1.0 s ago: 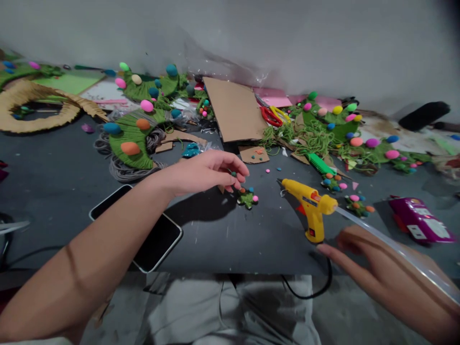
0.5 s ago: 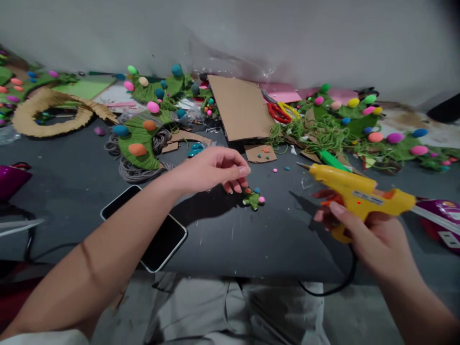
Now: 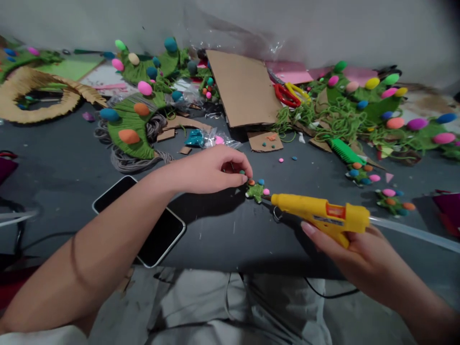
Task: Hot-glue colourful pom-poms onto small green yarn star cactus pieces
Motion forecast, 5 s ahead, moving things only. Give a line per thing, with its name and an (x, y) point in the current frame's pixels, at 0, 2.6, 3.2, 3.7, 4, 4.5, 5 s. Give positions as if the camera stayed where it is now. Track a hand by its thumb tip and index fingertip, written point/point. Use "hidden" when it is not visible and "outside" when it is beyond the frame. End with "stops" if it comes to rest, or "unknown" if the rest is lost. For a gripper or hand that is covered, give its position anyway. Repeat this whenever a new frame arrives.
yellow hot glue gun: (325, 214) (355, 172) stops
small green yarn star with pom-poms: (256, 192) (259, 194) (259, 194) (256, 192) (257, 188) (260, 155) (277, 157)
dark green clay ball: hidden hidden (265, 184) (281, 189) (284, 186) (291, 175) (292, 166)
left hand: (248, 182)/(252, 182) (259, 195)/(274, 184) (265, 187)/(268, 163) (248, 196)/(261, 168) (250, 193)/(261, 166) (250, 168)/(258, 131) (266, 173)/(270, 128)
right hand: (300, 227)/(297, 232) (334, 240)/(336, 232) (271, 194)/(269, 187) (280, 198)/(278, 189) (284, 194)/(280, 182) (295, 183)/(294, 174) (294, 172)/(291, 167)

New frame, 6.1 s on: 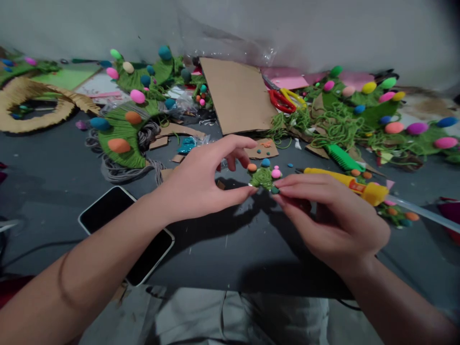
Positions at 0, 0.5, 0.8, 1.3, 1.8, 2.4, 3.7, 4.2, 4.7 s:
small green yarn star with pom-poms: (262, 177) (261, 181) (261, 180) (259, 180) (262, 175) (269, 193) (263, 169) (250, 174) (252, 192)
dark green clay ball: (275, 190) (269, 190) (269, 188) (265, 189) (268, 185) (271, 206) (267, 176) (255, 180) (258, 199)
left hand: (249, 187)/(257, 147) (251, 190)/(259, 149) (250, 190)/(258, 148) (249, 188)/(257, 148) (246, 183)/(261, 143) (251, 195)/(278, 159) (251, 183)/(253, 140) (243, 183)/(244, 149) (247, 200)/(252, 169)
right hand: (280, 201)/(278, 196) (280, 200)/(271, 191) (284, 199)/(273, 184) (282, 202)/(268, 187) (293, 193)/(290, 161) (290, 184)/(277, 192) (276, 198)/(275, 203) (361, 206)/(346, 192) (318, 194)/(304, 185)

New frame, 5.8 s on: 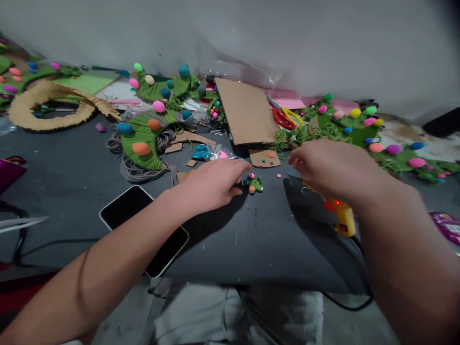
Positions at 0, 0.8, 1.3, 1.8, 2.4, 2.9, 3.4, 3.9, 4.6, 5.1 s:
left hand: (237, 188)/(248, 174) (240, 177)/(247, 169) (242, 179)/(249, 168) (244, 178)/(250, 169) (242, 174)/(257, 155) (241, 174)/(251, 158) (240, 177)/(249, 162) (254, 172)/(259, 166) (269, 184)/(266, 169) (261, 171)/(261, 163)

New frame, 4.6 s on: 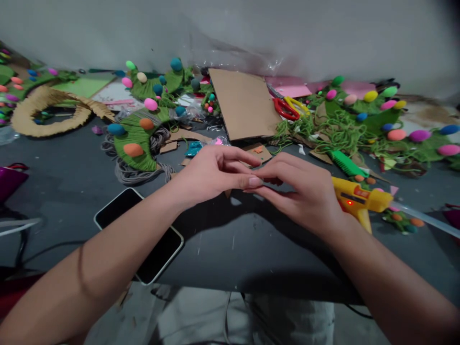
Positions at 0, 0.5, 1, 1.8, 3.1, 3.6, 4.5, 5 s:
small blue clay piece: (253, 173) (260, 165) (260, 170) (257, 171) hidden (256, 168) (257, 170) hidden
left hand: (265, 183)/(263, 166) (256, 169)/(257, 160) (265, 175)/(263, 161) (262, 181)/(265, 158) (262, 175)/(261, 154) (262, 172)/(259, 170) (270, 176)/(258, 190) (277, 197)/(249, 199)
right hand: (255, 186)/(254, 185) (272, 169)/(263, 163) (262, 177)/(251, 169) (264, 174)/(253, 167) (263, 184)/(255, 166) (292, 154)/(294, 182) (256, 187)/(248, 178) (264, 183)/(255, 179)

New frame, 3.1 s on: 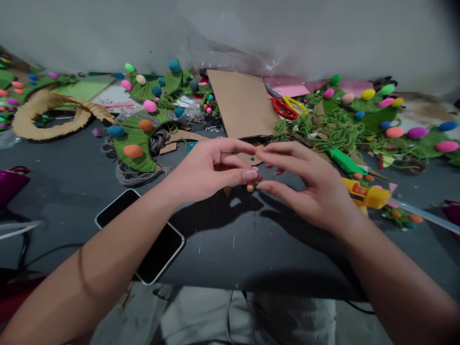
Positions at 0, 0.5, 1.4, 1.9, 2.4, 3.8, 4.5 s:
left hand: (260, 173)/(259, 153) (260, 171)/(257, 169) (268, 175)/(257, 189) (276, 196)/(248, 198) (281, 175)/(251, 181) (263, 166)/(258, 187) (261, 156)/(255, 175)
right hand: (261, 182)/(254, 165) (289, 153)/(292, 180) (255, 186)/(247, 177) (263, 182)/(254, 178) (274, 176)/(271, 180) (261, 177)/(258, 173) (272, 165)/(268, 161)

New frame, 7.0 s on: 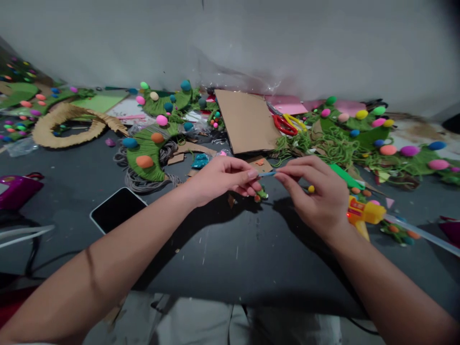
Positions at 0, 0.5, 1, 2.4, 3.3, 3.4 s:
small blue clay piece: (267, 174) (266, 178) (261, 181) (267, 178) (272, 176) (274, 174)
left hand: (264, 173)/(261, 182) (270, 181)/(271, 183) (268, 181)/(274, 186) (272, 170)/(279, 183) (277, 184)/(273, 190) (276, 183)/(275, 182)
right hand: (277, 177)/(274, 175) (272, 183)/(266, 177) (270, 188)/(259, 179) (278, 180)/(269, 171) (277, 174)/(274, 179) (279, 171)/(276, 172)

